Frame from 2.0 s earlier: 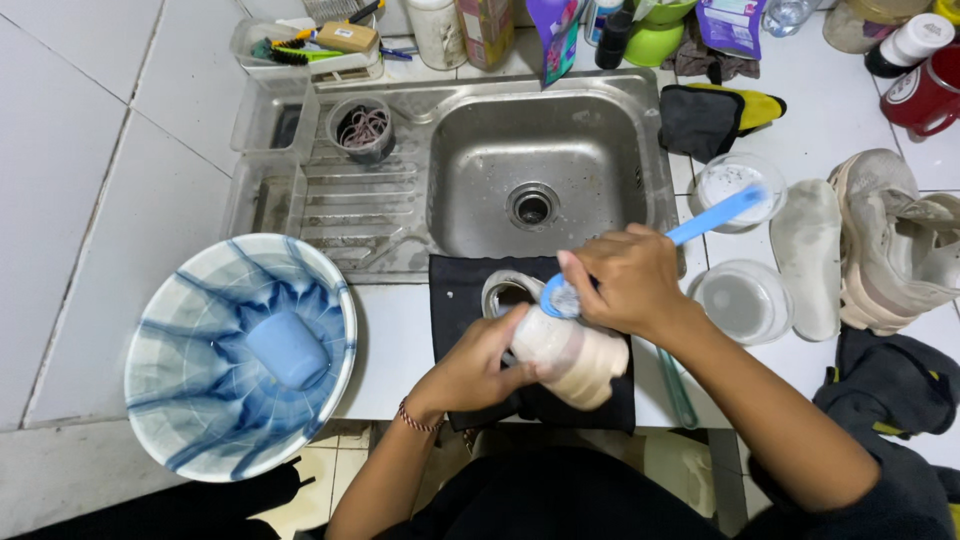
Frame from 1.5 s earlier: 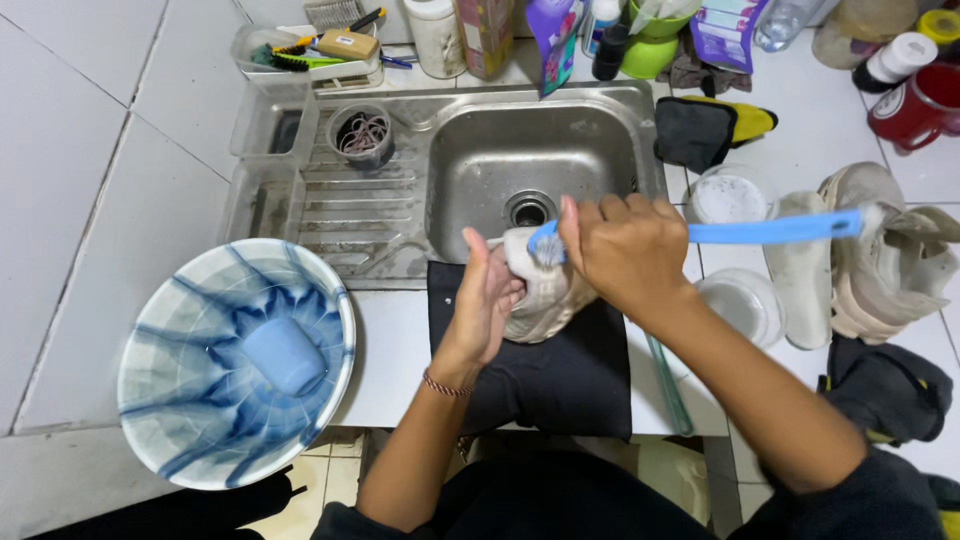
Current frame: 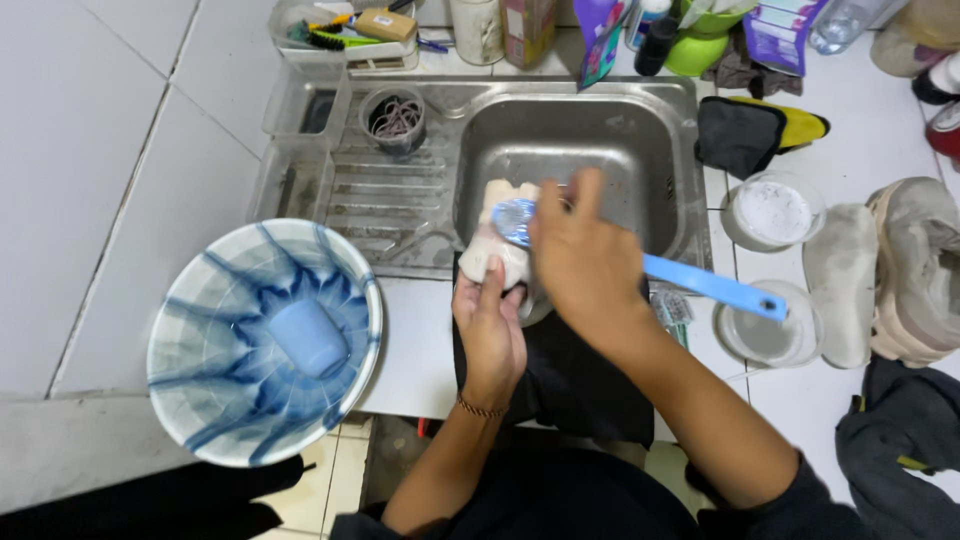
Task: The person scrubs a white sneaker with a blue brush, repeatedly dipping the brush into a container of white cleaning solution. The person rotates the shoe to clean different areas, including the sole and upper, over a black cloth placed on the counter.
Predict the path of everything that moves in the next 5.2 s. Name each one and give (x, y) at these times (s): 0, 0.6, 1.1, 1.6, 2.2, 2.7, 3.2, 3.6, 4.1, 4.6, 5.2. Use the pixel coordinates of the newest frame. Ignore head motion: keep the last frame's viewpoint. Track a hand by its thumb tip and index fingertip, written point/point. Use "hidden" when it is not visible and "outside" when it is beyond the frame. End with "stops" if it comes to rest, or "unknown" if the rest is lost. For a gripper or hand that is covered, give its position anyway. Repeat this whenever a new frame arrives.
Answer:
white sneaker: (499, 247) (478, 241) (455, 264) (525, 264) (513, 344) (521, 340) (511, 341) (509, 333) (502, 342) stops
blue long-handled brush: (638, 262) (577, 305) (632, 345) (821, 283) (864, 260) (627, 352) (573, 357) (570, 312) (563, 308) (569, 356) (585, 304)
left hand: (500, 264)/(490, 246) (454, 275)/(450, 259) (405, 265)/(413, 259) (502, 255)/(508, 238) (534, 281)/(543, 278) (538, 243)/(544, 281) (507, 245)/(511, 257) (503, 242)/(501, 249) (496, 247)/(511, 259) (480, 243)/(491, 255) (486, 249)/(501, 273)
right hand: (542, 228)/(554, 220) (519, 273)/(530, 259) (591, 306)/(587, 300) (774, 241)/(791, 221) (803, 216)/(803, 214) (609, 318)/(611, 306) (553, 334)/(544, 307) (541, 299)/(544, 272) (534, 298)/(533, 268) (521, 346)/(522, 311) (547, 290)/(546, 269)

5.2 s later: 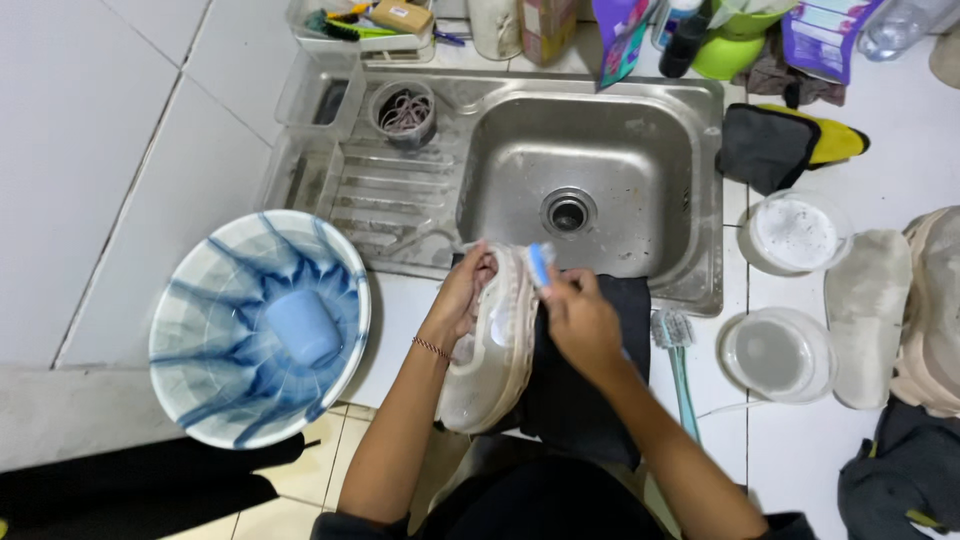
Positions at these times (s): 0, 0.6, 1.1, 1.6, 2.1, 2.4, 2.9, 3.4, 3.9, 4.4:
white sneaker: (492, 342) (491, 342) (486, 347) (482, 337) (506, 349) (508, 350) (513, 351) (518, 243) (512, 323) (518, 258)
blue long-handled brush: (582, 318) (590, 282) (584, 277) (590, 292) (571, 369) (574, 320) (595, 268) (637, 261) (655, 381) (614, 399)
left hand: (486, 252)/(500, 278) (499, 281)/(508, 292) (498, 289)/(507, 286) (487, 275)/(491, 270) (492, 255)/(529, 267) (500, 260)/(542, 270) (496, 267)/(541, 283) (437, 375)/(449, 397) (423, 364)/(447, 306) (463, 250)/(457, 221)
right hand: (544, 301)/(546, 278) (542, 253)/(547, 285) (519, 285)/(541, 295) (526, 272)/(549, 296) (545, 344)/(550, 315) (546, 299)/(549, 268) (519, 278)/(539, 221) (605, 274)/(628, 214) (635, 389)/(671, 341) (583, 373)/(593, 360)

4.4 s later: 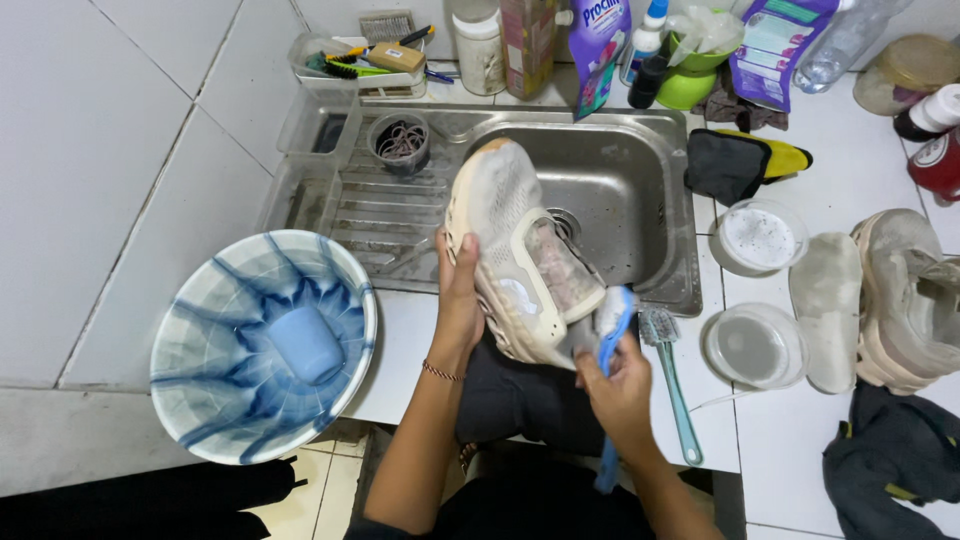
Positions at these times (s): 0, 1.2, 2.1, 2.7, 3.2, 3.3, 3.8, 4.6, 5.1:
white sneaker: (518, 255) (512, 264) (547, 337) (546, 339) (536, 329) (534, 340) (536, 338) (530, 335) (522, 338)
blue long-handled brush: (610, 382) (588, 343) (838, 269) (702, 304) (608, 319) (631, 296) (630, 291) (619, 261) (606, 263)
left hand: (471, 245)/(462, 223) (443, 295)/(503, 260) (549, 350)/(555, 336) (514, 315)/(554, 323) (496, 328)/(548, 323) (497, 328)/(549, 324) (478, 317)/(558, 304) (578, 353)/(577, 337) (573, 376)/(574, 345)
right hand: (581, 360)/(589, 349) (526, 337)/(524, 315) (763, 254)/(791, 253) (642, 274)/(640, 310) (547, 331)/(564, 348) (569, 301)/(587, 322) (568, 300)/(588, 319) (558, 289)/(583, 302) (545, 297)/(580, 309)

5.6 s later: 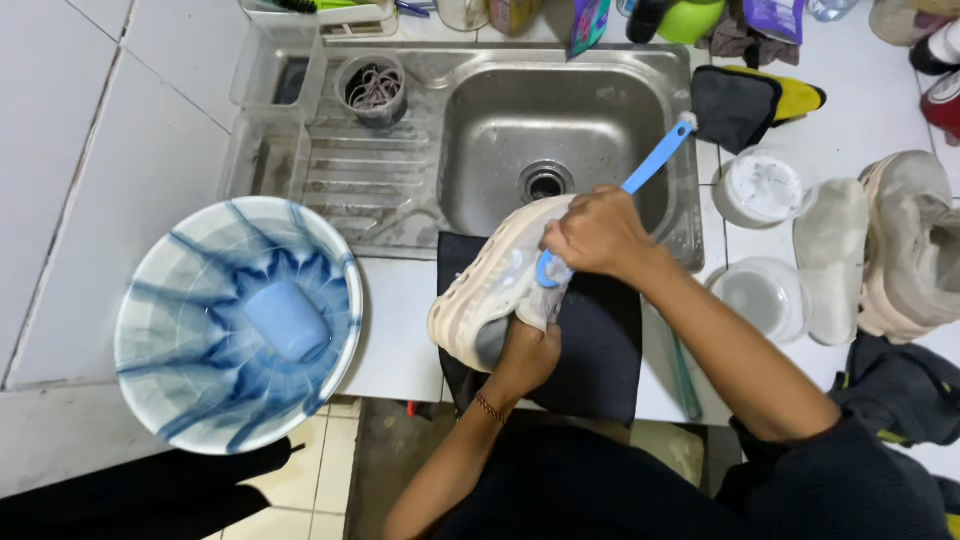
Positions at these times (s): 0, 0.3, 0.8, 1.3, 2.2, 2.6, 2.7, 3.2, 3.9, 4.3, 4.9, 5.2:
white sneaker: (507, 282) (496, 277) (502, 264) (536, 273) (542, 266) (536, 267) (537, 267) (535, 268) (534, 268) (532, 271) (533, 264) (539, 261)
blue long-handled brush: (617, 199) (606, 201) (643, 188) (624, 294) (609, 344) (611, 312) (618, 320) (626, 312) (630, 290) (616, 306) (615, 328) (617, 351)
left hand: (560, 323)/(553, 293) (546, 316)/(542, 288) (538, 317)/(520, 264) (500, 258)/(553, 253) (500, 267)/(541, 267) (492, 267)/(539, 258) (492, 269)/(542, 258) (488, 268)/(536, 257) (487, 269)/(537, 257) (529, 256)/(545, 254) (509, 260)/(539, 250) (507, 261)/(545, 255)
right hand: (545, 237)/(582, 252) (536, 250)/(565, 258) (565, 204)/(587, 223) (565, 268)/(561, 233) (544, 329)/(561, 343) (554, 301)/(573, 321) (562, 314)/(572, 325) (565, 282)/(581, 302) (566, 271)/(579, 270) (558, 295)/(572, 297) (559, 300)/(567, 288) (562, 319)/(570, 304)

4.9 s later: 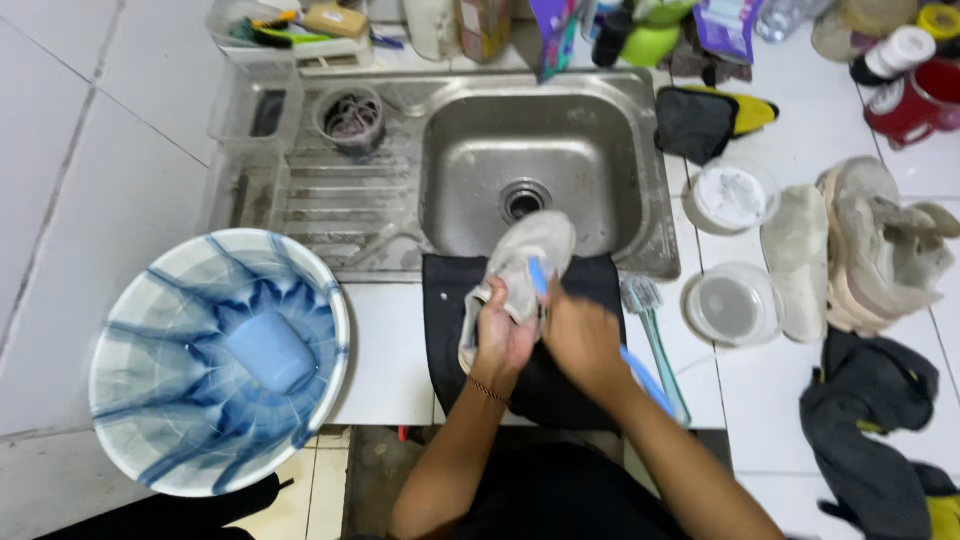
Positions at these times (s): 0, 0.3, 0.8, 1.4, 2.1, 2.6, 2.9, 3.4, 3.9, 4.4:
white sneaker: (519, 280) (525, 278) (520, 279) (524, 275) (538, 288) (519, 326) (510, 329) (516, 331) stops
blue long-handled brush: (603, 339) (607, 361) (606, 290) (588, 362) (660, 268) (784, 222) (809, 193) (793, 182) (594, 266) (566, 237)
left hand: (495, 277)/(525, 267) (494, 279)/(531, 271) (498, 275)/(528, 264) (494, 276)/(527, 266) (522, 259)/(538, 275) (512, 283)/(484, 307) (486, 313)/(487, 318) (503, 316)/(495, 335) (505, 299)/(510, 301) (506, 297)/(502, 306)
right hand: (547, 315)/(554, 302) (551, 333)/(558, 318) (567, 256)/(564, 252) (547, 342)/(555, 356) (632, 241)/(624, 246) (735, 204)/(743, 203) (749, 187)/(772, 187) (783, 158)/(776, 160) (538, 263)/(561, 293) (510, 262)/(531, 277)

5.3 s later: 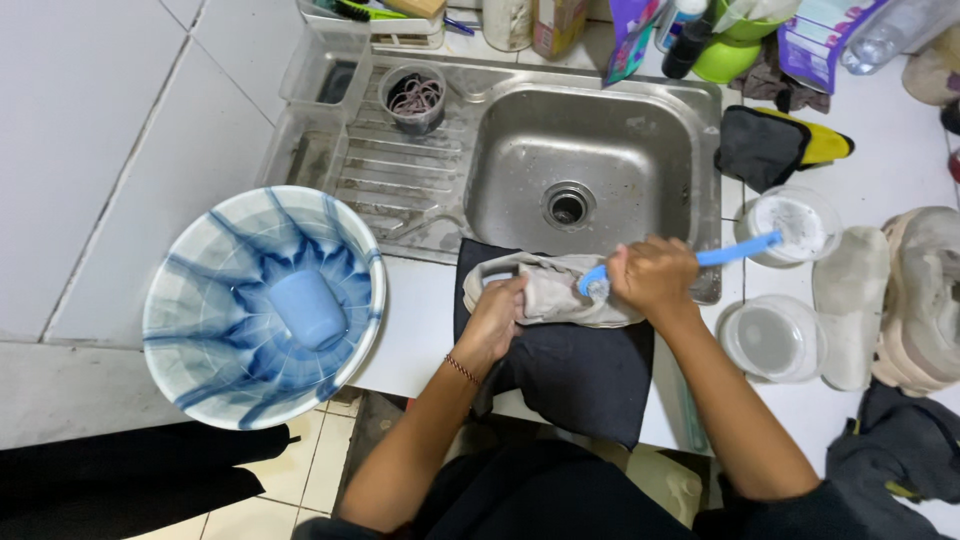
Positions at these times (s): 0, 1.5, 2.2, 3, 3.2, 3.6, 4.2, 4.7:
white sneaker: (555, 291) (560, 277) (561, 278) (584, 303) (580, 325) (571, 334) stops
blue long-handled brush: (682, 262) (643, 260) (653, 252) (688, 211) (689, 229) (610, 260) (657, 257) (627, 243)
left hand: (529, 281)/(540, 292) (540, 278)/(564, 291) (539, 279)/(563, 293) (549, 288)/(566, 306) (560, 328)/(554, 319) (555, 330)/(553, 292) (554, 324)/(514, 266) (549, 327)/(509, 263)
right hand: (622, 260)/(632, 281) (586, 270)/(599, 280) (594, 265)/(605, 277) (619, 217)/(632, 238) (630, 226)/(642, 249) (555, 267)/(569, 279) (600, 264)/(612, 280) (570, 263)/(592, 277)

